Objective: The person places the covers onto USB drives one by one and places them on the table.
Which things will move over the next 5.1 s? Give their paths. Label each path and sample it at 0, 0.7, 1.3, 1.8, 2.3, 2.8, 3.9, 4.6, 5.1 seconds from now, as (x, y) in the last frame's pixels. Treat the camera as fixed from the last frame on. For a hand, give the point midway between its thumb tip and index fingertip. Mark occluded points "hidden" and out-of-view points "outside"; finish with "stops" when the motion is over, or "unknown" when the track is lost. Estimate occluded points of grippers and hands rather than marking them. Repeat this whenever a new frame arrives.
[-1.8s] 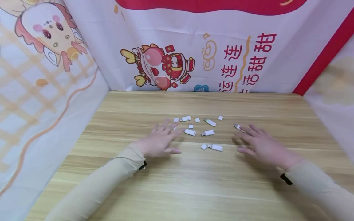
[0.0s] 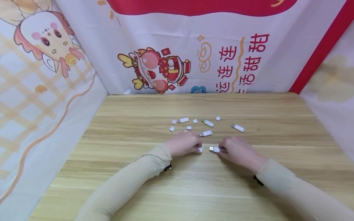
white USB drive: (217, 150) (220, 164) (216, 169) (213, 169) (211, 168) (210, 165) (210, 159) (207, 155) (206, 156)
small white USB cap: (200, 149) (190, 161) (195, 168) (197, 168) (198, 166) (199, 165) (201, 159) stops
left hand: (198, 151) (189, 162) (193, 167) (195, 167) (197, 166) (197, 165) (198, 159) (197, 155) (197, 156)
right hand: (217, 153) (219, 165) (214, 171) (211, 170) (209, 169) (208, 167) (206, 160) (205, 157) (204, 158)

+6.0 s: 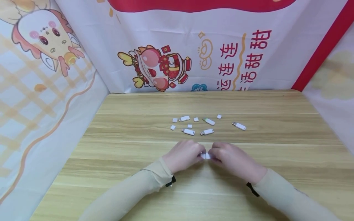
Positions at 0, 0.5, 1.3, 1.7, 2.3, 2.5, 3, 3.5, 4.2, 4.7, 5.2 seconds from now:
white USB drive: (210, 156) (211, 151) (211, 147) stops
small white USB cap: (204, 156) (204, 150) (206, 147) (205, 147) (201, 144) stops
white USB drive: (208, 131) (208, 131) (208, 131) (208, 131) (208, 131) (208, 131) (208, 131) (207, 132) (209, 134) (213, 135) (217, 139)
small white USB cap: (189, 126) (189, 126) (189, 126) (189, 126) (189, 126) (189, 126) (189, 126) (189, 126) (193, 128) (195, 127) (198, 132)
left hand: (201, 156) (202, 152) (203, 148) (203, 148) (200, 145) (194, 136) (185, 125) (188, 125) (191, 129) (193, 129) (195, 134)
right hand: (208, 159) (208, 152) (208, 148) (208, 147) (207, 148) (208, 141) (206, 132) (204, 132) (206, 135) (211, 137) (215, 139)

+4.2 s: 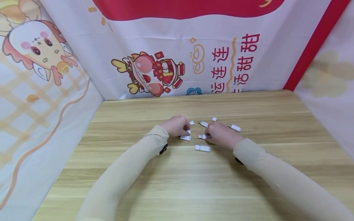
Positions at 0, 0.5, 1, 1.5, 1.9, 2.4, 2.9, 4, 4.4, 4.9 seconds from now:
white USB drive: (205, 137) (209, 137) (212, 142) (210, 153) (207, 163) (205, 166) stops
small white USB cap: (189, 131) (191, 131) (193, 136) (188, 154) (190, 162) (191, 166) (191, 166) (195, 168) stops
left hand: (187, 133) (189, 133) (191, 137) (185, 155) (188, 164) (188, 166) (188, 167) (192, 170) stops
right hand: (203, 139) (207, 140) (211, 142) (208, 155) (204, 163) (202, 165) (200, 166) (201, 167) stops

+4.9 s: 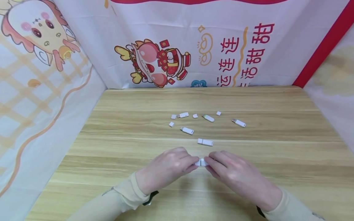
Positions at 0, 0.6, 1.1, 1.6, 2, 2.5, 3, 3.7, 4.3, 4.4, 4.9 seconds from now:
white USB drive: (205, 163) (205, 162) (205, 162) (206, 163) (206, 159) (207, 157) (205, 155) (205, 150) stops
small white USB cap: (197, 163) (198, 162) (198, 162) (199, 163) (200, 159) (202, 156) (201, 155) (201, 150) stops
left hand: (195, 164) (195, 163) (195, 164) (196, 164) (197, 160) (198, 158) (198, 156) (198, 151) stops
right hand: (204, 163) (203, 162) (203, 162) (204, 163) (204, 161) (205, 159) (204, 157) (205, 151) stops

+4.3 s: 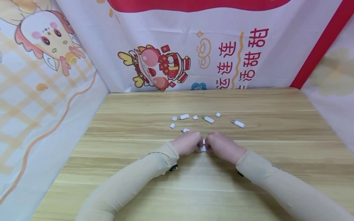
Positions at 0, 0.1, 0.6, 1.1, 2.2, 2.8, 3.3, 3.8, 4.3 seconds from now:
white USB drive with green trim: (209, 120) (209, 120) (209, 120) (209, 120) (207, 118) (213, 123) (216, 137) (217, 151) (215, 159)
small white USB cap: (195, 117) (195, 117) (195, 117) (195, 117) (196, 117) (198, 118) (193, 132) (189, 146) (191, 157)
left hand: (199, 150) (199, 150) (199, 151) (194, 135) (194, 118) (196, 120) (192, 134) (188, 148) (190, 158)
right hand: (205, 150) (205, 150) (205, 150) (212, 135) (204, 119) (208, 125) (214, 138) (213, 151) (210, 159)

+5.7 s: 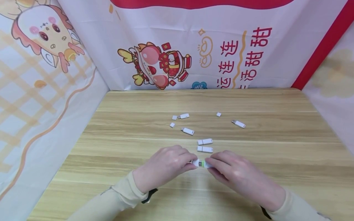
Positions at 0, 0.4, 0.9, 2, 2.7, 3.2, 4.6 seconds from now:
white USB drive with green trim: (208, 164) (207, 163) (206, 162) (205, 160) (209, 139) (208, 121) (204, 119)
small white USB cap: (195, 163) (197, 162) (197, 162) (197, 160) (202, 139) (201, 121) (201, 119)
left hand: (194, 163) (195, 163) (196, 163) (197, 160) (201, 140) (200, 122) (196, 118)
right hand: (204, 165) (202, 165) (202, 164) (199, 161) (206, 141) (204, 123) (203, 116)

